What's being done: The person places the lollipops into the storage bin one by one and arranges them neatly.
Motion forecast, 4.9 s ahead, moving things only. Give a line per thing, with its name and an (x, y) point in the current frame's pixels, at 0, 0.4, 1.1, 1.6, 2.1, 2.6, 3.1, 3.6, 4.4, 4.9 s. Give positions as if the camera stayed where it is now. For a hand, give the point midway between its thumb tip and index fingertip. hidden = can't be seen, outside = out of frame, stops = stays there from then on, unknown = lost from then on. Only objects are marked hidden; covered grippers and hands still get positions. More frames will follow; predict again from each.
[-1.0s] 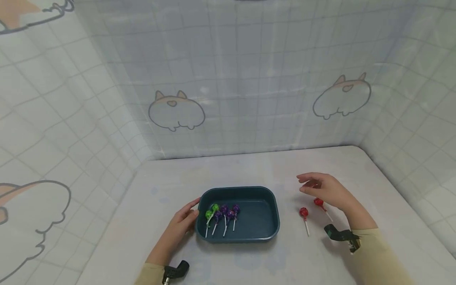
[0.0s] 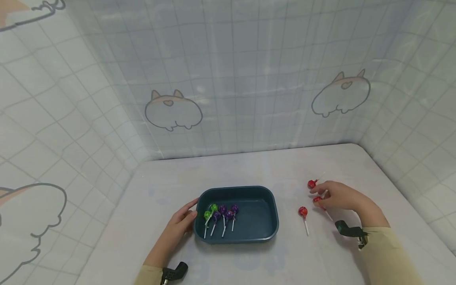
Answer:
red lollipop: (318, 201) (319, 202) (313, 196) (308, 191) (304, 188) (297, 189) (277, 191) (259, 195) (243, 213) (239, 218)
right hand: (308, 202) (308, 206) (303, 198) (300, 192) (296, 187) (290, 189) (272, 191) (253, 195) (236, 214) (232, 218)

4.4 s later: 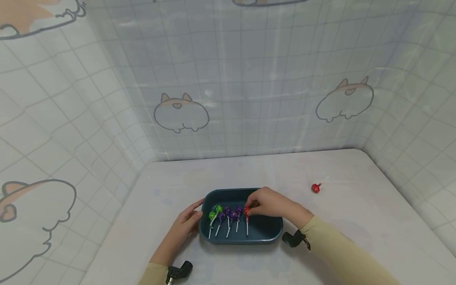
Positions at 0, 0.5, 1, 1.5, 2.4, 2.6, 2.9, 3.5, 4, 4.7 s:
right hand: (240, 214) (236, 219) (237, 219) (237, 218) (263, 198) (271, 198) (282, 199) (297, 205) (297, 215) (297, 215)

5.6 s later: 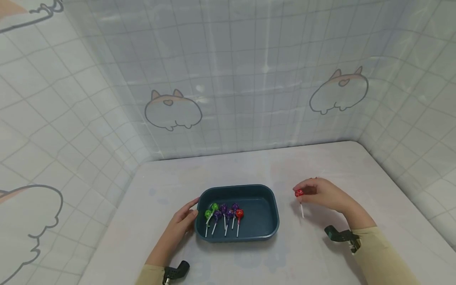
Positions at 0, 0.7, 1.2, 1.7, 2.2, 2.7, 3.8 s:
red lollipop: (299, 196) (293, 193) (278, 194) (263, 195) (252, 198) (246, 205) (244, 209)
right hand: (292, 197) (287, 195) (272, 194) (257, 196) (245, 199) (238, 205) (237, 211)

